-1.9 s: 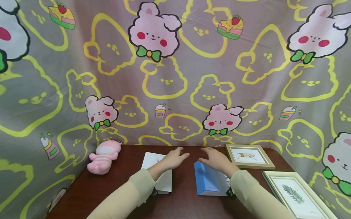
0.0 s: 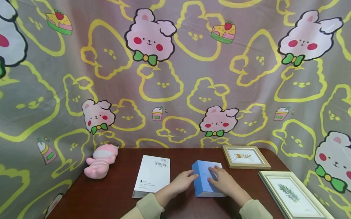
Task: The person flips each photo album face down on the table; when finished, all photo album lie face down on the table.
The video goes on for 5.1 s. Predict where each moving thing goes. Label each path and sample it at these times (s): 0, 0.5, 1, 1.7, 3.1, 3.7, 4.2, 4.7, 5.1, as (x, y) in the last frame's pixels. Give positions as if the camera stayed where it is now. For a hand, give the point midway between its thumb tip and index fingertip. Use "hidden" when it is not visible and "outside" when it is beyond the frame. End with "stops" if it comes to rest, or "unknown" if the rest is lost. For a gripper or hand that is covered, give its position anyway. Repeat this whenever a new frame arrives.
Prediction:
blue Polaroid photo album: (209, 178) (209, 178) (209, 178) (209, 176) (204, 171) (205, 174) (213, 174) (218, 173) (219, 173)
left hand: (196, 174) (201, 177) (205, 178) (195, 166) (193, 164) (193, 167) (198, 167) stops
right hand: (209, 175) (208, 175) (209, 175) (202, 171) (198, 169) (196, 164) (208, 160) (220, 154) (228, 151)

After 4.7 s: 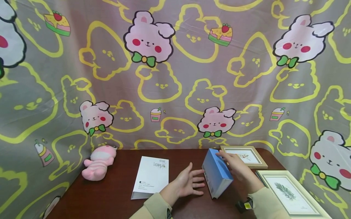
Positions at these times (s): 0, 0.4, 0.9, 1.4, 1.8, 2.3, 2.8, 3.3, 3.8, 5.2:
blue Polaroid photo album: (217, 173) (217, 173) (215, 176) (214, 177) (212, 178) (212, 180) (213, 182) stops
left hand: (198, 167) (198, 168) (195, 167) (192, 167) (190, 167) (190, 167) (191, 167) (197, 175) (192, 177) (138, 167)
right hand: (218, 154) (226, 151) (228, 158) (226, 161) (225, 163) (225, 167) (224, 169) (224, 171) (202, 168) (151, 180)

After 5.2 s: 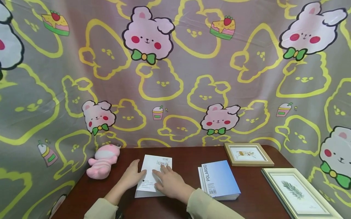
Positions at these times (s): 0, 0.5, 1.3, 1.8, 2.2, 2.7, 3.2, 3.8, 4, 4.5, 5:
white photo album: (155, 176) (155, 176) (154, 176) (154, 175) (154, 174) (153, 173) (153, 172) (155, 170) (156, 169) stops
left hand: (141, 166) (143, 170) (147, 169) (141, 166) (138, 164) (135, 162) (136, 158) (137, 156) (139, 155) (139, 155) (141, 153)
right hand: (154, 178) (151, 181) (152, 180) (152, 180) (154, 179) (153, 178) (154, 173) (140, 170) (139, 173) (142, 177) (144, 175)

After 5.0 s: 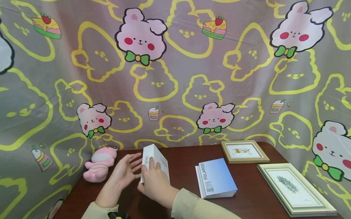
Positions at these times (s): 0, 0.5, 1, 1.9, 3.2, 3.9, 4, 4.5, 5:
white photo album: (155, 168) (157, 168) (160, 167) (174, 168) (162, 174) (158, 177) stops
left hand: (138, 154) (140, 154) (149, 160) unknown
right hand: (141, 176) (145, 172) (152, 169) (182, 148) (183, 158) (182, 163) (181, 163) (181, 162) (176, 163)

